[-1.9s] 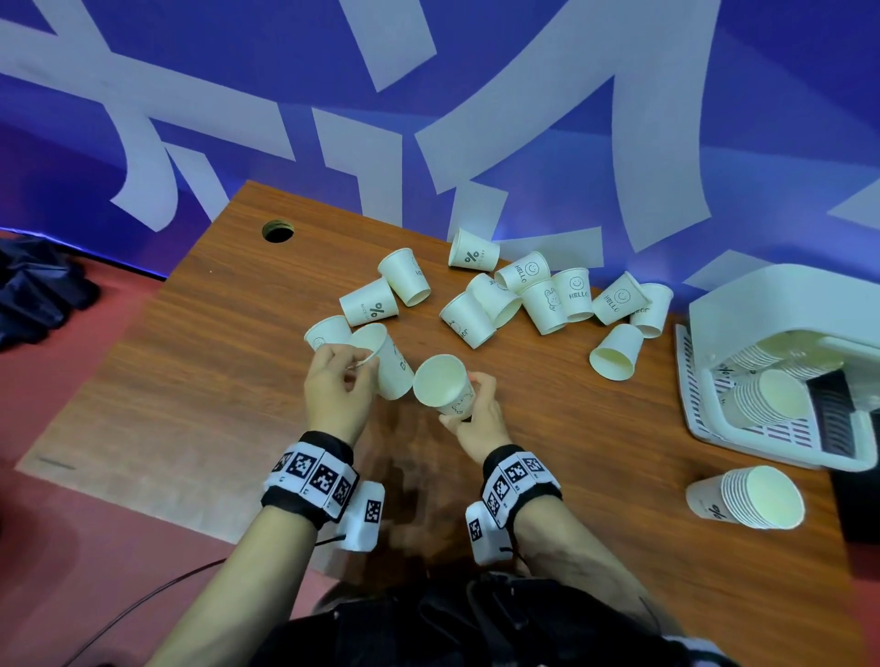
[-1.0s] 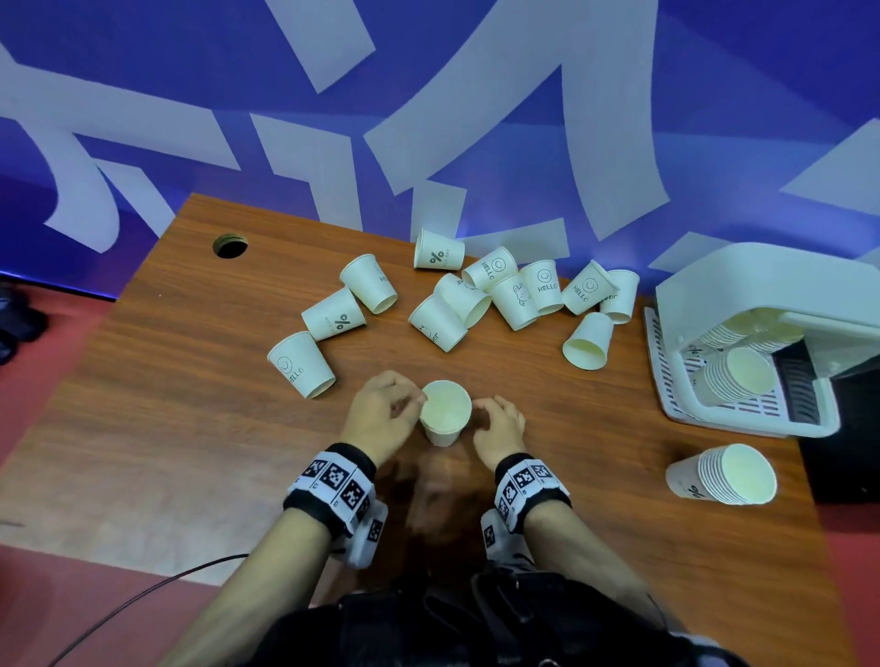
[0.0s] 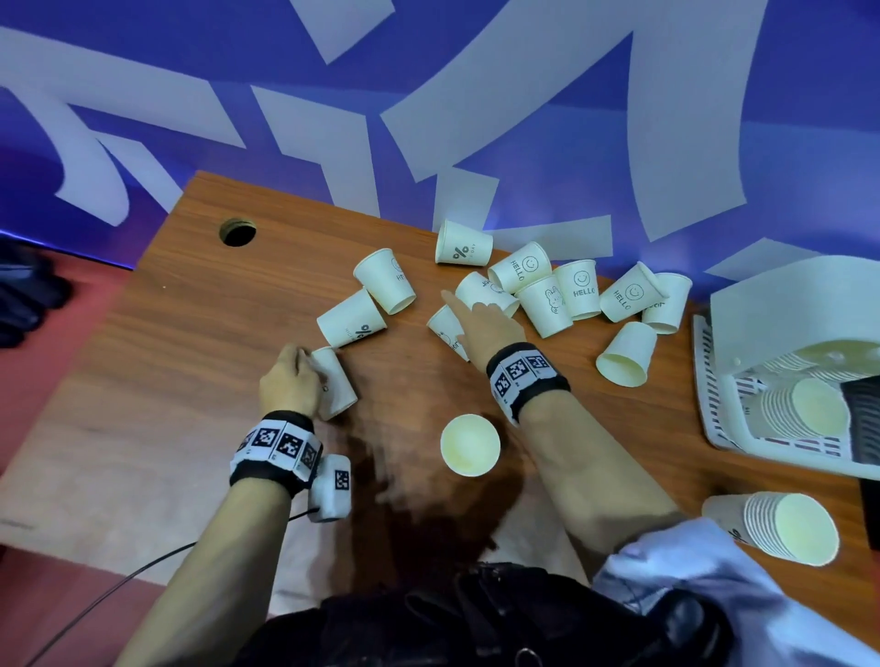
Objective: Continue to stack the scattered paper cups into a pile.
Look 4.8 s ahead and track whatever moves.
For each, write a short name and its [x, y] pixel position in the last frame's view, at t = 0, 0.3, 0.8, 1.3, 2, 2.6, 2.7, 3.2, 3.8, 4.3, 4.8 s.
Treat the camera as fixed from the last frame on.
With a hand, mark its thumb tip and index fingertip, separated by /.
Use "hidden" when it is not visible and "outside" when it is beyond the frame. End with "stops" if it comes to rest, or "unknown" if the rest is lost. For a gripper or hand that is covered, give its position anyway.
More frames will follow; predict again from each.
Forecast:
white paper cup with HELLO smiley: [331, 382] [344, 401] [430, 416] [488, 467] hidden hidden hidden hidden hidden hidden hidden
white paper cup with percent sign: [351, 319] [351, 319] [351, 319] [351, 319] [351, 319] [333, 307] [334, 308] [429, 329] [490, 427] [486, 454] hidden
white paper cup with lettering: [448, 329] [452, 334] [494, 356] [529, 362] [472, 444] [472, 444] [472, 444] [472, 444] hidden hidden hidden
white paper cup: [485, 293] [485, 293] [485, 293] [485, 293] [485, 293] [485, 293] [485, 293] [506, 349] [543, 361] [544, 382] [483, 427]
left hand: [298, 355]/[309, 358] [313, 369]/[328, 380] [398, 387]/[404, 413] [461, 428]/[462, 450] [383, 318]/[389, 309] [363, 325]/[360, 317] [361, 324]/[356, 317] [399, 332]/[406, 352] [452, 421]/[457, 436] [453, 443]/[454, 458] [417, 401]/[428, 417]
right hand: [459, 333]/[447, 288] [466, 342]/[454, 305] [510, 339]/[516, 371] [587, 352]/[567, 390] [508, 365]/[500, 400] [481, 343]/[491, 327] [481, 340]/[490, 325] [519, 342]/[512, 328] [566, 375]/[550, 367] [588, 421]/[570, 419] [514, 463]/[500, 467]

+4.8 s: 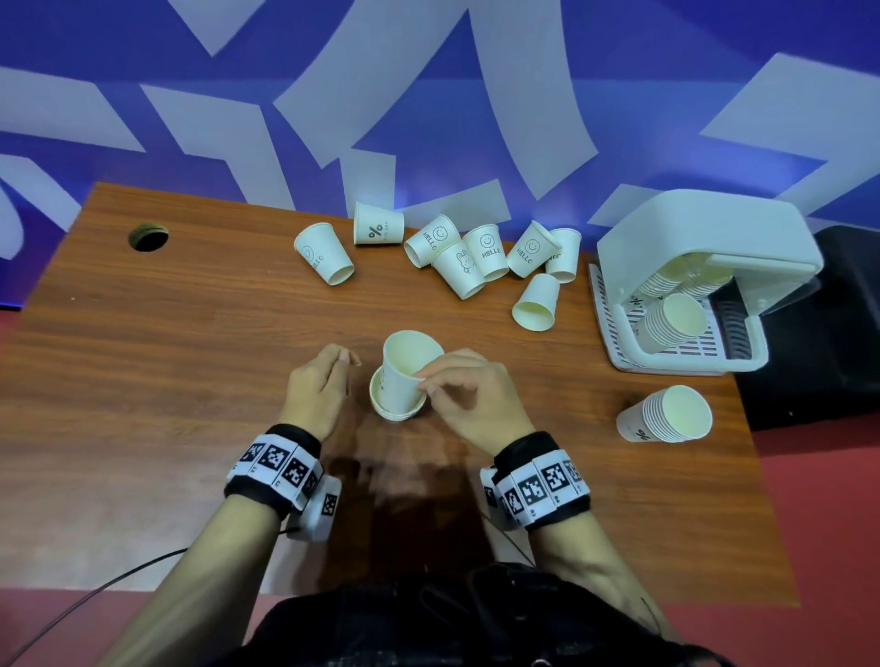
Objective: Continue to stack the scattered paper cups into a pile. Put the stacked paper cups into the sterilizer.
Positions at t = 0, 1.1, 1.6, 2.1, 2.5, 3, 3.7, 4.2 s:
white paper cup (base of a stack): [397, 400] [397, 400] [397, 400] [397, 400] [397, 400] [397, 400] [407, 388] [541, 369]
white paper cup with HELLO smiley: [325, 253] [315, 261] [348, 284] [380, 329] [391, 369] [403, 390] [409, 385] hidden
white paper cup: [407, 369] [399, 388] [399, 388] [399, 388] hidden hidden hidden hidden
left hand: [342, 354]/[356, 367] [284, 236]/[298, 245] [321, 267]/[329, 290] [351, 315]/[353, 345] [363, 357]/[369, 383] [375, 377]/[385, 394] [389, 379]/[399, 364] [525, 351]/[536, 347]
right hand: [433, 386]/[421, 392] [502, 315]/[492, 318] [486, 332]/[475, 335] [468, 362]/[451, 364] [453, 377]/[438, 378] [456, 386]/[438, 386] [425, 381]/[418, 386] [578, 363]/[561, 373]

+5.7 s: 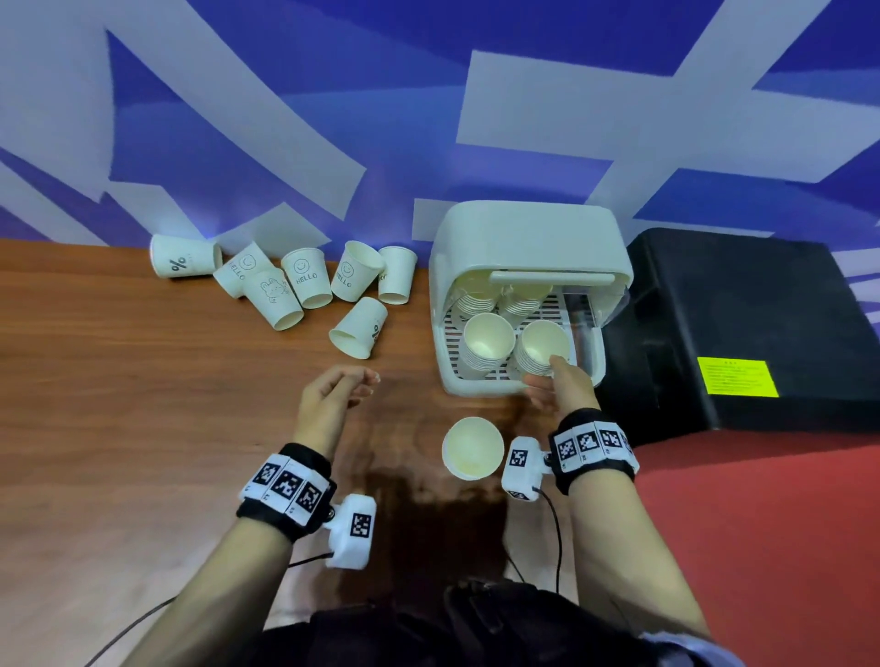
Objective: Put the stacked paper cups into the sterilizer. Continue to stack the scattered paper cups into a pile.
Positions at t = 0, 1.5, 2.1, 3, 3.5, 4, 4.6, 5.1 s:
white paper cup with HELLO smiley: [241, 268] [241, 268] [241, 268] [241, 268] [248, 268] [232, 266] [240, 276] [262, 314]
white paper cup with cartoon drawing: [274, 298] [274, 298] [284, 307] [293, 333] [295, 342] [295, 342] [295, 342] hidden
white paper cup with HELLO smiley: [356, 271] [356, 271] [356, 271] [356, 271] [351, 275] [351, 286] [333, 318] [348, 284]
white paper cup (base of a stack): [359, 329] [354, 324] [334, 339] [292, 345] stops
left hand: [360, 374]/[374, 380] [235, 293]/[237, 279] [263, 294]/[258, 300] [256, 318]/[263, 324] [250, 277]/[260, 266] [248, 272]/[258, 260] [201, 270]/[211, 284] [223, 312]/[235, 327]
right hand: [551, 359]/[547, 361] [339, 341]/[366, 302] [346, 343]/[341, 342] [348, 294]/[365, 280] [341, 274]/[360, 240] [340, 270]/[353, 256] [336, 293]/[338, 312] [354, 279]/[341, 298]

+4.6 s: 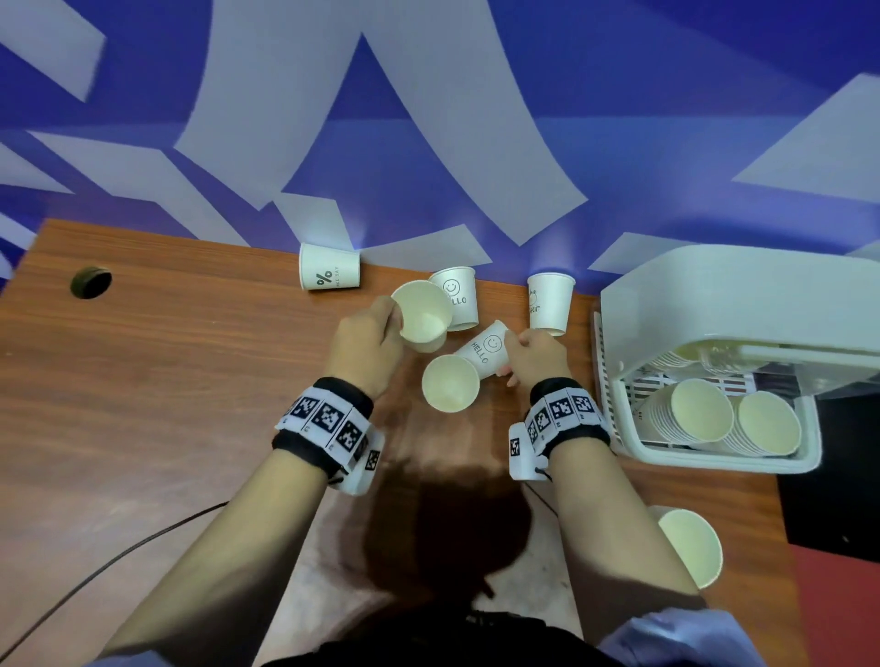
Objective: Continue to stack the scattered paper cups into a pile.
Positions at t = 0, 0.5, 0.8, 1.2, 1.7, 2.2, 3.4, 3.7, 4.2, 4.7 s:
white paper cup with percent sign: [329, 267] [329, 267] [329, 267] [329, 267] [322, 268] [336, 269] [451, 378] hidden hidden hidden
white paper cup with HELLO smiley: [422, 315] [451, 367] [447, 384] hidden hidden hidden hidden hidden hidden hidden
white paper cup with HELLO smiley: [457, 296] [457, 296] [457, 296] [457, 296] [457, 296] [454, 291] [489, 314] [458, 363] [450, 379] [450, 379]
white paper cup with HELLO smiley: [485, 349] [524, 324] [489, 337] [449, 378] [451, 385] [451, 385] hidden hidden hidden hidden
left hand: [395, 314]/[396, 325] [426, 372]/[427, 382] [399, 358]/[409, 367] [319, 315]/[336, 310] [273, 275]/[292, 270] [303, 286]/[316, 282] [408, 365]/[424, 381] [393, 367]/[411, 381] [390, 354]/[407, 367] [395, 354]/[414, 363]
right hand: [510, 332]/[507, 353] [556, 332]/[541, 354] [523, 348]/[513, 369] [470, 369]/[465, 390] [500, 303]/[492, 312] [457, 297]/[470, 259] [538, 311]/[536, 344] [491, 349]/[487, 369] [539, 295]/[544, 284] [537, 313]/[552, 283]

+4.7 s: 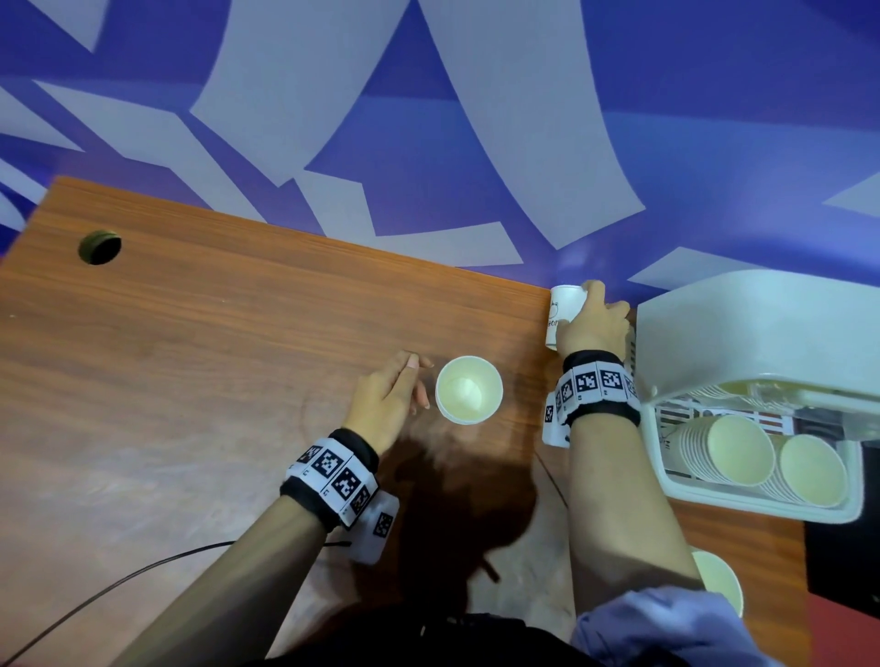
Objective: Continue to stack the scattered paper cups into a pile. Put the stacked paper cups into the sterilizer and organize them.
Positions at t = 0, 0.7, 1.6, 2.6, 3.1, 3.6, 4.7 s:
white paper cup with small drawing: [565, 314] [547, 346] [468, 388] hidden hidden hidden hidden
white paper cup (base of a stack): [469, 391] [469, 391] [469, 391] [528, 416] [705, 493] [858, 529] [870, 448]
left hand: [413, 358]/[433, 370] [412, 376]/[432, 370] [424, 383]/[431, 372] [496, 419]/[504, 389] [679, 499]/[698, 459] [834, 548]/[849, 519] [706, 507]/[720, 512]
right hand: [566, 323]/[587, 292] [559, 352]/[569, 355] [506, 385]/[519, 361] [562, 437]/[550, 421] [755, 531]/[726, 513] outside outside/[868, 475]

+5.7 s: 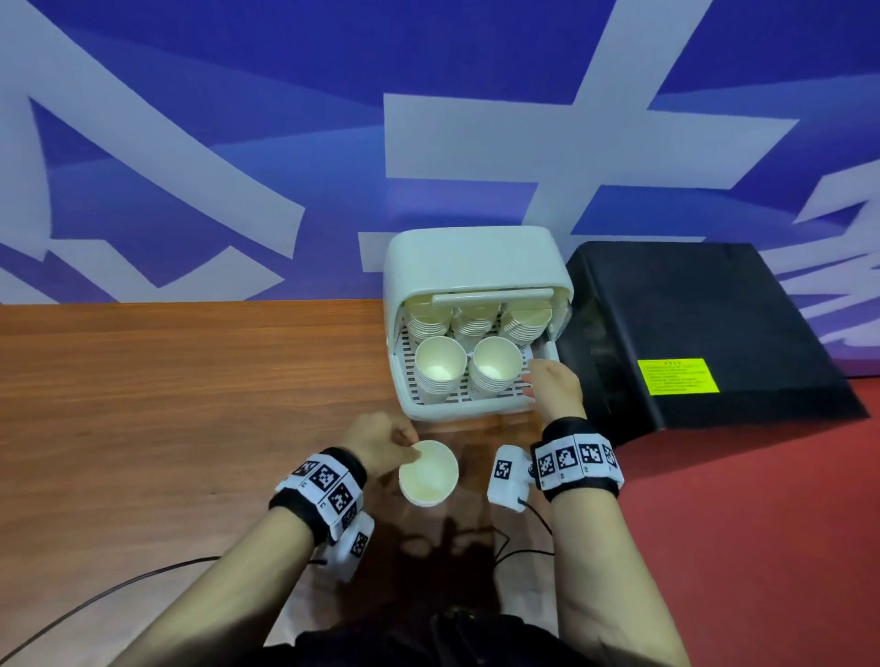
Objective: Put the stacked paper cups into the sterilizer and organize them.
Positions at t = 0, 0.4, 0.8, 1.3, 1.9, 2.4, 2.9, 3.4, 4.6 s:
stack of paper cups with percent sign: [428, 473] [432, 468] [480, 454] [571, 370] [542, 359] [545, 349] stops
left hand: [416, 449]/[415, 441] [410, 447]/[421, 441] [465, 415]/[460, 430] [443, 378]/[454, 379] [436, 362]/[444, 355] [429, 349]/[437, 332] [418, 345]/[432, 329] [422, 341]/[435, 332] [447, 381]/[438, 383]
right hand: [527, 365]/[520, 371] [457, 430]/[452, 433] [508, 448]/[498, 449] [582, 394]/[563, 401] [548, 377]/[531, 386] [488, 334]/[483, 328] [477, 322]/[472, 326] [490, 322]/[485, 323] [496, 337]/[492, 326]

